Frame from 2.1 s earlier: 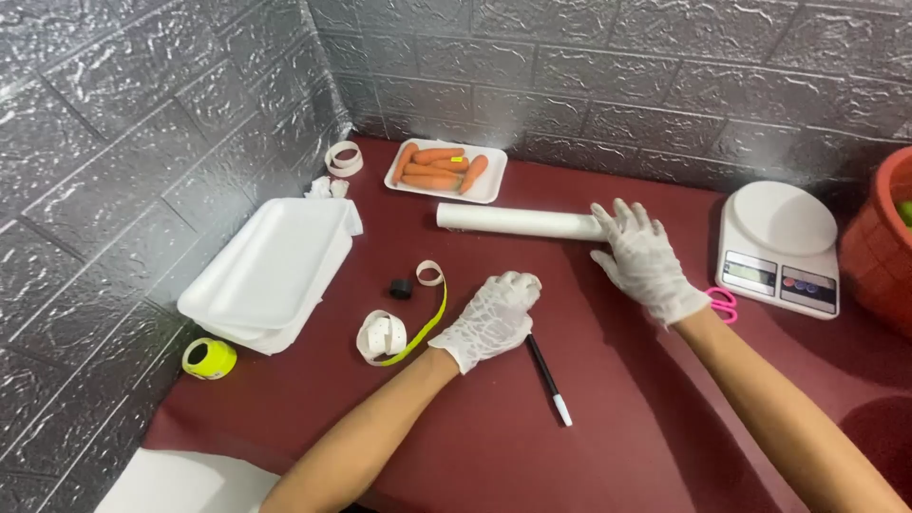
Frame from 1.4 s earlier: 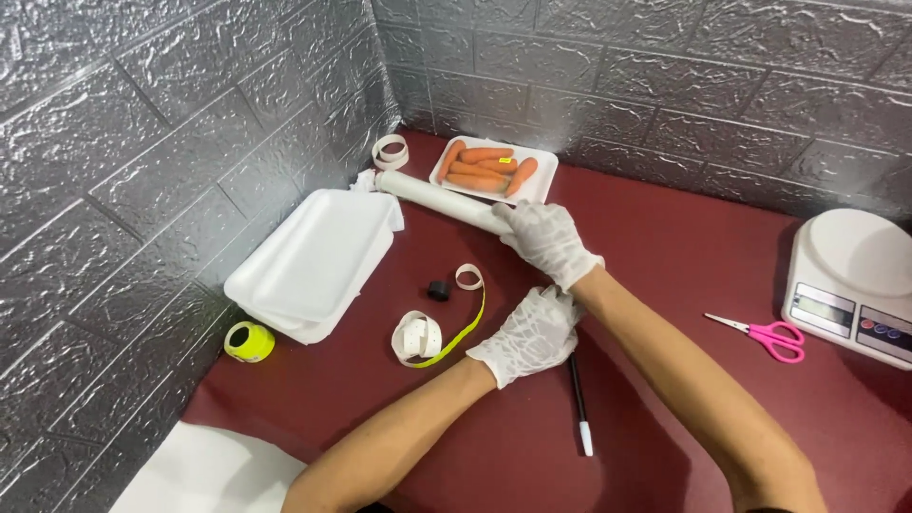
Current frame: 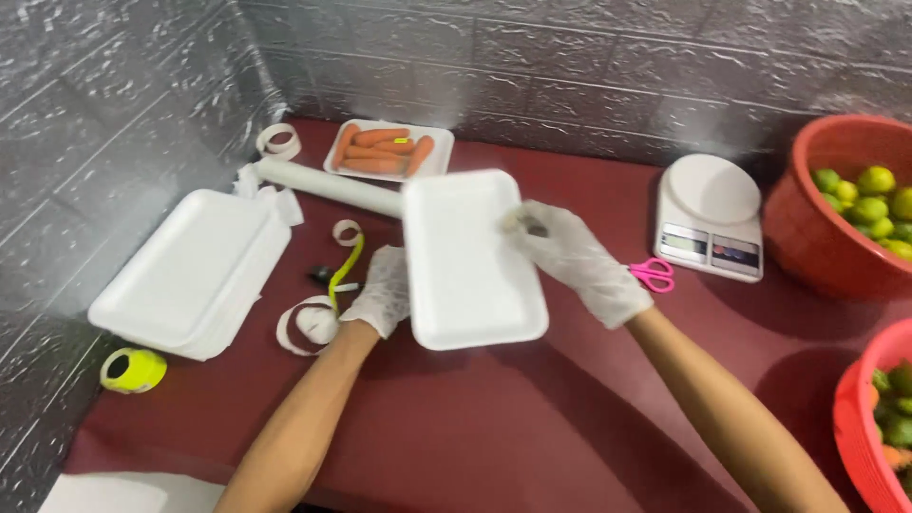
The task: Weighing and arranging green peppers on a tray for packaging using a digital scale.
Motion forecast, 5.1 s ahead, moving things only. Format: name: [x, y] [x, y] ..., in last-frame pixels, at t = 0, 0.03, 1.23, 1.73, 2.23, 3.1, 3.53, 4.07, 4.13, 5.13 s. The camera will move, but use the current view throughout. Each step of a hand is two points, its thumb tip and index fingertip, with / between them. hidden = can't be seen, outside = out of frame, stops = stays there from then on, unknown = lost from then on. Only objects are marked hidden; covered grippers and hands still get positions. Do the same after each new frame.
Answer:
white foam tray: [473, 259] [490, 267] [614, 342] [614, 342] [614, 342] [572, 378] [517, 280] [508, 222] [506, 217] [535, 222]
white digital scale: [710, 218] [710, 218] [710, 218] [711, 218] [714, 216] [639, 246] [637, 247] [641, 247] [640, 246] [588, 305]
black marker with white cap: [346, 286] [347, 286] [388, 282] stops
pink-handled scissors: [648, 274] [648, 274] [619, 272] [641, 272] stops
left hand: [426, 270]/[428, 265] [426, 271]/[427, 266] [489, 297]/[516, 278] [506, 314]/[528, 292] [514, 308]/[522, 297] [516, 324]/[503, 310] [446, 253]/[448, 258] [442, 242]/[439, 249] [443, 238]/[440, 247] [459, 234]/[468, 223]
right hand: [507, 238]/[500, 228] [523, 244]/[517, 235] [599, 261]/[575, 244] [660, 275]/[690, 236] [653, 248]/[742, 222] [576, 297]/[652, 256] [655, 279]/[692, 239] [645, 280]/[688, 239] [646, 282]/[690, 239] [594, 343]/[637, 285]

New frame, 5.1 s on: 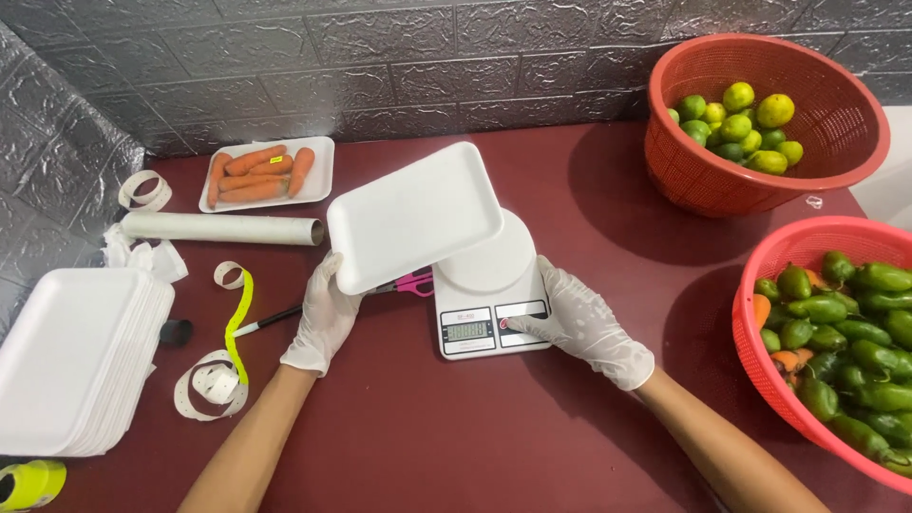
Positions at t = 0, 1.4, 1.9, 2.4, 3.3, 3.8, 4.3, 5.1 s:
white foam tray: [415, 218] [470, 248] stops
left hand: [342, 249]/[351, 234] [376, 262]/[409, 256] [377, 266]/[411, 265] [390, 271]/[412, 269] [380, 269]/[398, 256] [372, 273]/[380, 263] [381, 278]/[383, 265] [375, 278]/[373, 272]
right hand: [498, 325]/[533, 254] [515, 336]/[573, 260] [520, 343]/[572, 257] [519, 343]/[569, 256] [538, 273]/[573, 242] [530, 209]/[551, 190] [503, 210]/[521, 185] [534, 233]/[564, 214]

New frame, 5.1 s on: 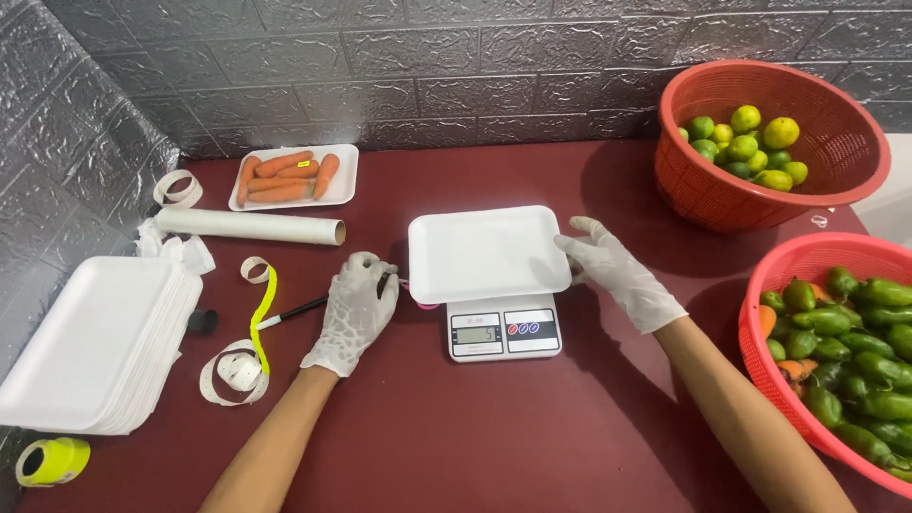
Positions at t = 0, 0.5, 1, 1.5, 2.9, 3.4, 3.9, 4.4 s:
green pepper: hidden hidden hidden hidden [823, 324] [762, 262] [471, 243] [457, 240]
left hand: [393, 279]/[391, 273] [363, 278]/[365, 262] [378, 282]/[373, 255] [378, 283]/[372, 254] [392, 290]/[374, 256] stops
right hand: [548, 239]/[576, 224] [574, 271]/[589, 237] [543, 360]/[540, 331] [546, 370]/[541, 339] [825, 345]/[826, 303] [745, 286]/[762, 235] [470, 260]/[465, 230] [456, 261]/[452, 232]

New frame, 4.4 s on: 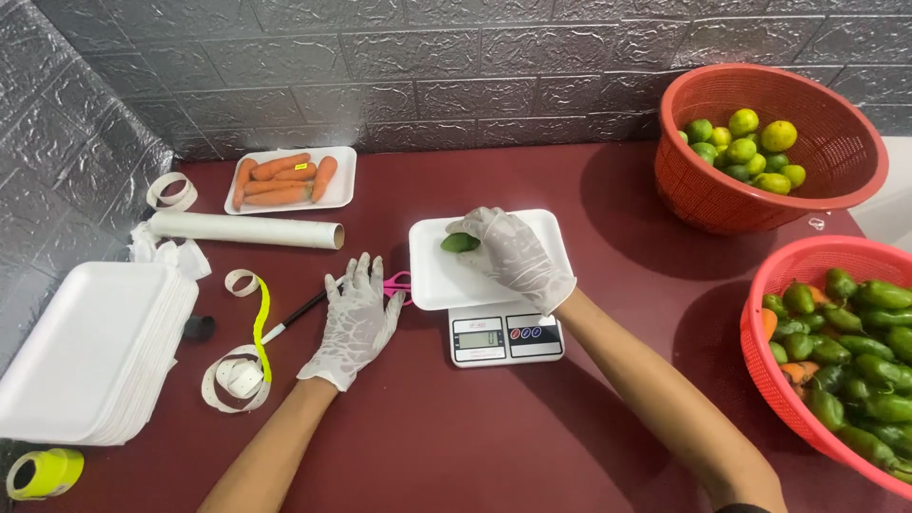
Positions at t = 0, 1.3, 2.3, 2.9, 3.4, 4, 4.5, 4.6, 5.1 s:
green pepper: hidden [900, 341] [849, 302] [573, 261] [493, 242] stops
green pepper: hidden hidden hidden [811, 287] [811, 287] [811, 287] [811, 287] [808, 286] [820, 253]
right hand: [460, 263]/[456, 234] [890, 356]/[887, 323] [865, 330]/[873, 289] [576, 284]/[568, 249] [486, 265]/[481, 230] [560, 281]/[561, 242] [808, 274]/[809, 253] [797, 286]/[805, 267] [796, 272]/[802, 238]

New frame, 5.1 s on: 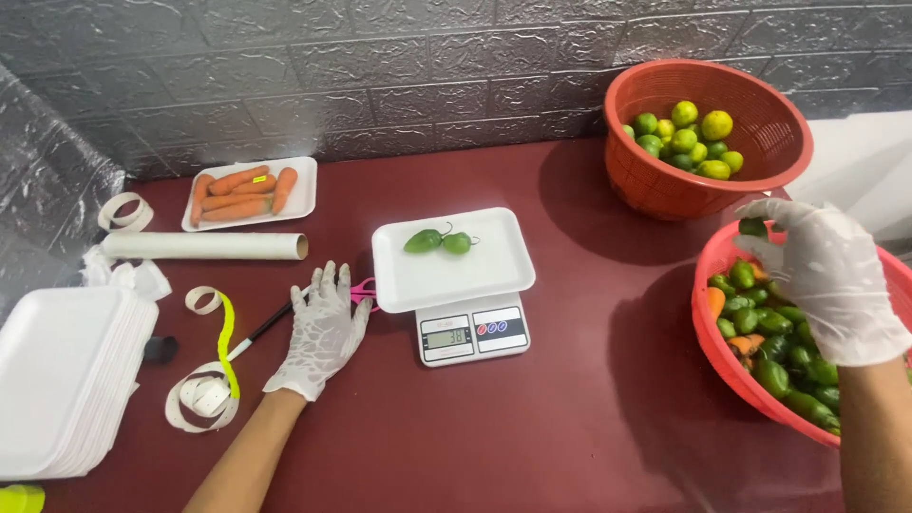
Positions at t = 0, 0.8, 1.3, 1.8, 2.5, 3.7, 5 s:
green pepper: [754, 228] [488, 221] [481, 233] stops
green pepper: hidden [808, 251] [808, 251] [808, 251] [810, 262] [488, 252] [491, 255]
right hand: [735, 248]/[738, 216] [494, 232]/[493, 215] [510, 229]/[509, 213] [708, 276]/[701, 260] [799, 280]/[801, 236] [477, 272]/[484, 243] [749, 275]/[764, 271]

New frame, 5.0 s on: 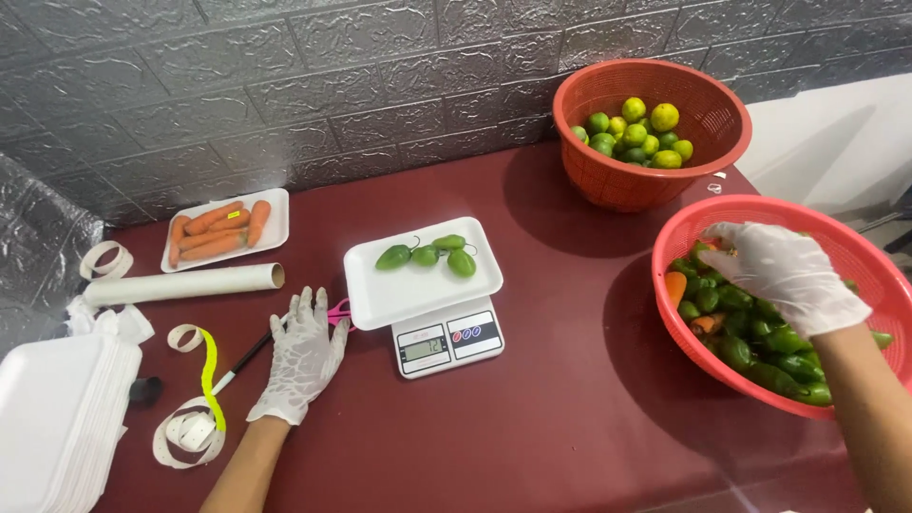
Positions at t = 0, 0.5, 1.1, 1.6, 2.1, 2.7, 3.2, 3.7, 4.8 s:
green pepper: [708, 252] [703, 220] [463, 271] [450, 287] stops
green pepper: hidden hidden [730, 239] [730, 239] [730, 239] [730, 239] [736, 239] [675, 218] [427, 280]
right hand: [703, 255]/[718, 250] [712, 233]/[700, 184] [462, 290]/[460, 265] [458, 297]/[460, 285] [529, 270]/[523, 257] [747, 241]/[751, 229] [736, 253]/[750, 231] [677, 234]/[658, 205] [424, 283]/[424, 275]

